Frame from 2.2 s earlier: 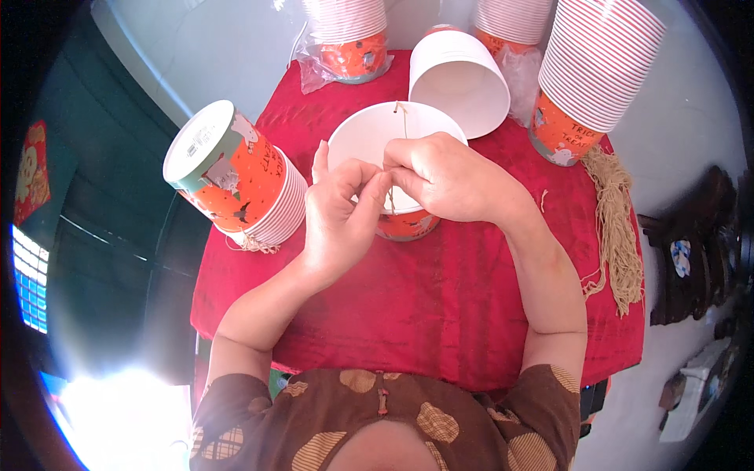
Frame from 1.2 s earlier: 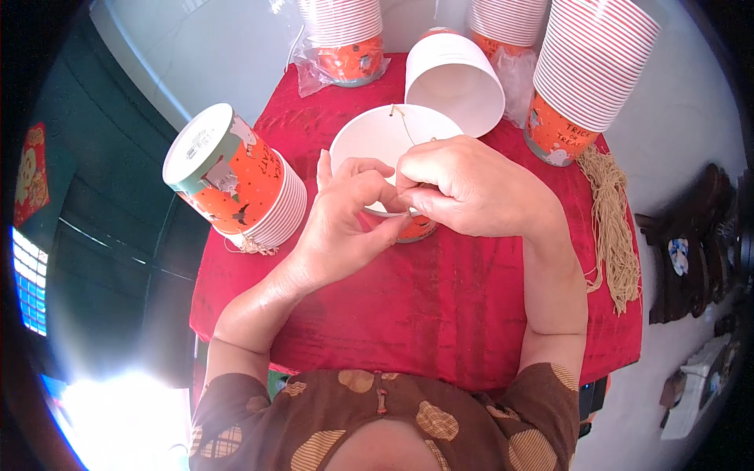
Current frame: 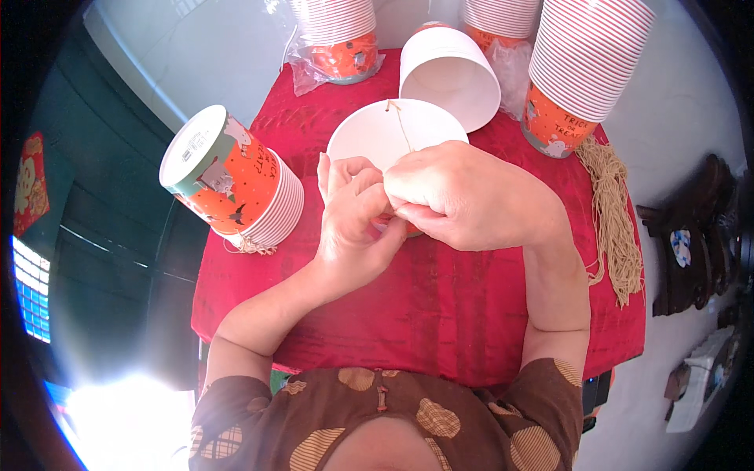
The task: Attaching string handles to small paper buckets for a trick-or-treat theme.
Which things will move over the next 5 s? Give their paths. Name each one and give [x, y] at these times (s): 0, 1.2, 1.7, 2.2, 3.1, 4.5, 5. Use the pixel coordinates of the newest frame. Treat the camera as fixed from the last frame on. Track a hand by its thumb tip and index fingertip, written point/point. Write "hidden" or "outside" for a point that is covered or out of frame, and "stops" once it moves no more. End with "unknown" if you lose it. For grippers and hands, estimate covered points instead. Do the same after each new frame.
orange Halloween paper bucket: [396, 160] [403, 163] [404, 162] [373, 152] [351, 137] [399, 146] [362, 175]
tan string handle: [410, 147] [447, 158] [475, 137] [414, 210] [391, 208] [470, 190] [370, 151]
left hand: [393, 217]/[395, 216] [389, 193]/[382, 172] [340, 154]/[333, 140] [325, 156]/[314, 139] [311, 151]/[302, 154] [402, 215]/[381, 221] [353, 189]/[364, 170]
right hand: [411, 209]/[424, 204] [451, 135]/[452, 133] [474, 94]/[478, 94] [458, 95]/[460, 78] [430, 99]/[431, 95] [427, 109]/[438, 125] [396, 190]/[402, 183]

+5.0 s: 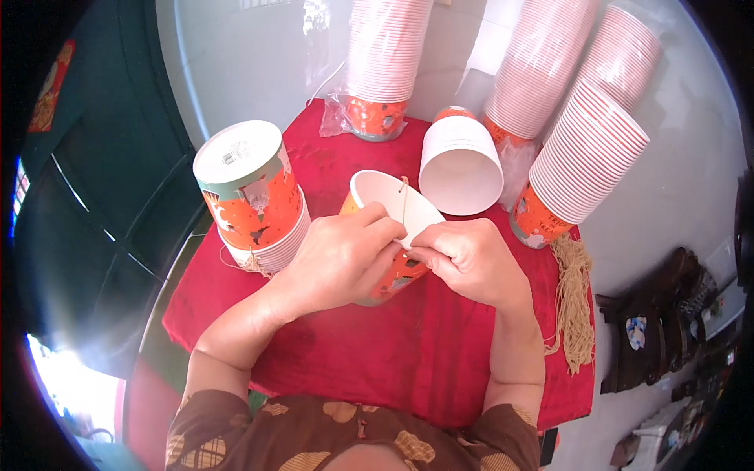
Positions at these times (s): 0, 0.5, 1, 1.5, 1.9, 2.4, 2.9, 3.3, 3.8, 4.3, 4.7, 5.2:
orange Halloween paper bucket: [392, 235] [395, 227] [392, 232] [393, 230] [397, 231] [401, 231] [402, 231] [405, 231] [402, 232] [400, 231] [404, 229] [409, 201]
tan string handle: [404, 218] [449, 235] [440, 245] [439, 248] [451, 240] [442, 250] [445, 246] [442, 249] [462, 217] [455, 210] [455, 195] [480, 168]
left hand: [381, 245]/[396, 233] [381, 238]/[381, 230] [392, 264]/[399, 254] [398, 269]/[407, 254] [402, 279]/[407, 266] [407, 283]/[418, 273] [408, 282]/[412, 281] [406, 279]/[407, 282] [363, 222]/[380, 208] [343, 197]/[356, 188] [334, 182]/[340, 173] [306, 138]/[320, 151]
right hand: [417, 255]/[422, 249] [466, 242]/[467, 233] [453, 277]/[433, 276] [454, 286]/[440, 289] [458, 279]/[451, 277] [453, 284]/[446, 284] [459, 280]/[444, 282] [454, 283]/[444, 288] [474, 232]/[476, 231] [458, 229]/[461, 235] [458, 219]/[458, 221] [484, 200]/[483, 202]

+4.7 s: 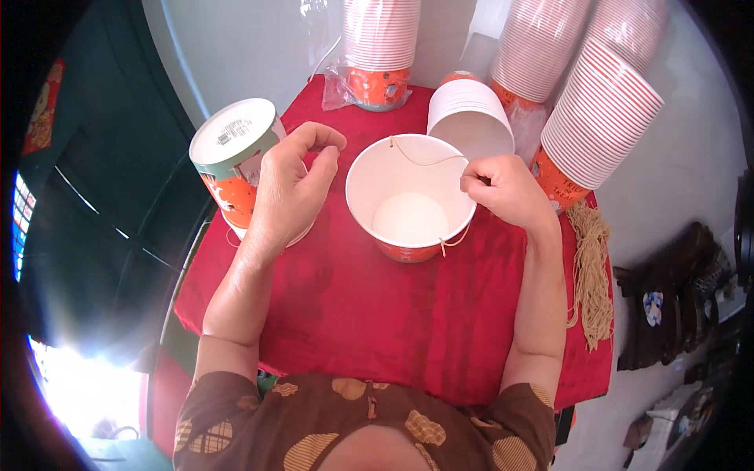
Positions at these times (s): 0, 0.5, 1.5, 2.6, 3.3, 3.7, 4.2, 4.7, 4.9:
orange Halloween paper bucket: [411, 197] [412, 166] [380, 110] [392, 112] [387, 113] [384, 109] [351, 84] [197, 91] [108, 117]
tan string handle: [463, 159] [487, 128] [436, 148] [457, 176] [451, 181] [447, 176] [415, 189] [309, 201] [170, 151]
left hand: [331, 151]/[338, 141] [299, 109]/[318, 121] [287, 109]/[294, 118] [288, 122]/[287, 125] [285, 123]/[283, 124] [285, 124]/[280, 125] [248, 118]/[253, 121] [88, 152]/[112, 151] [38, 187]/[52, 181]
right hand: [468, 185]/[469, 186] [493, 162]/[493, 164] [521, 306]/[500, 294] [477, 179]/[459, 185] [462, 190]/[463, 200] [452, 180]/[466, 198] [402, 260]/[402, 230] [441, 321]/[434, 306] [450, 317]/[438, 303]

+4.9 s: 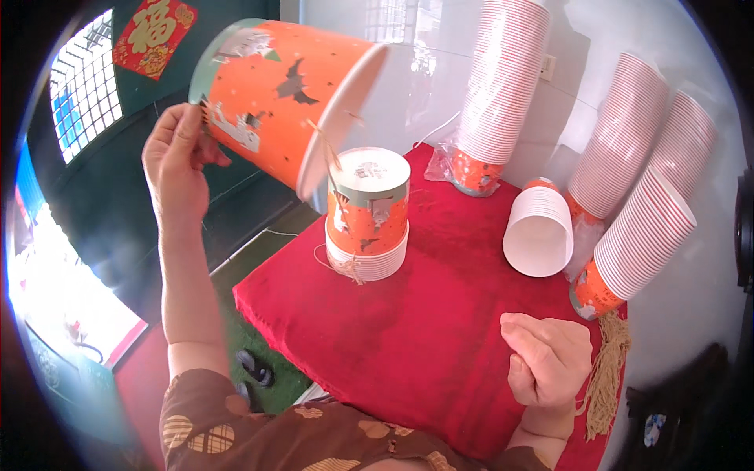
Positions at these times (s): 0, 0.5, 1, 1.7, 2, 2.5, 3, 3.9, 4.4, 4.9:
orange Halloween paper bucket: [289, 104] [289, 133] [335, 140] [361, 155] [365, 173] [367, 182] [367, 189] [368, 193] stops
tan string handle: [333, 162] [316, 175] [342, 208] [347, 221] [349, 229] [352, 243] [350, 248] [347, 252] stops
left hand: [192, 108]/[205, 114] [240, 116]/[238, 122] [288, 109]/[283, 115] [320, 118]/[316, 116] [310, 151]/[313, 142] [328, 152]/[325, 144] [328, 163]/[327, 154] [331, 172]/[327, 159] [333, 175]/[329, 162] [334, 177]/[330, 164]
right hand: [509, 348]/[510, 330] [471, 333]/[468, 315] [446, 345]/[449, 342] stops

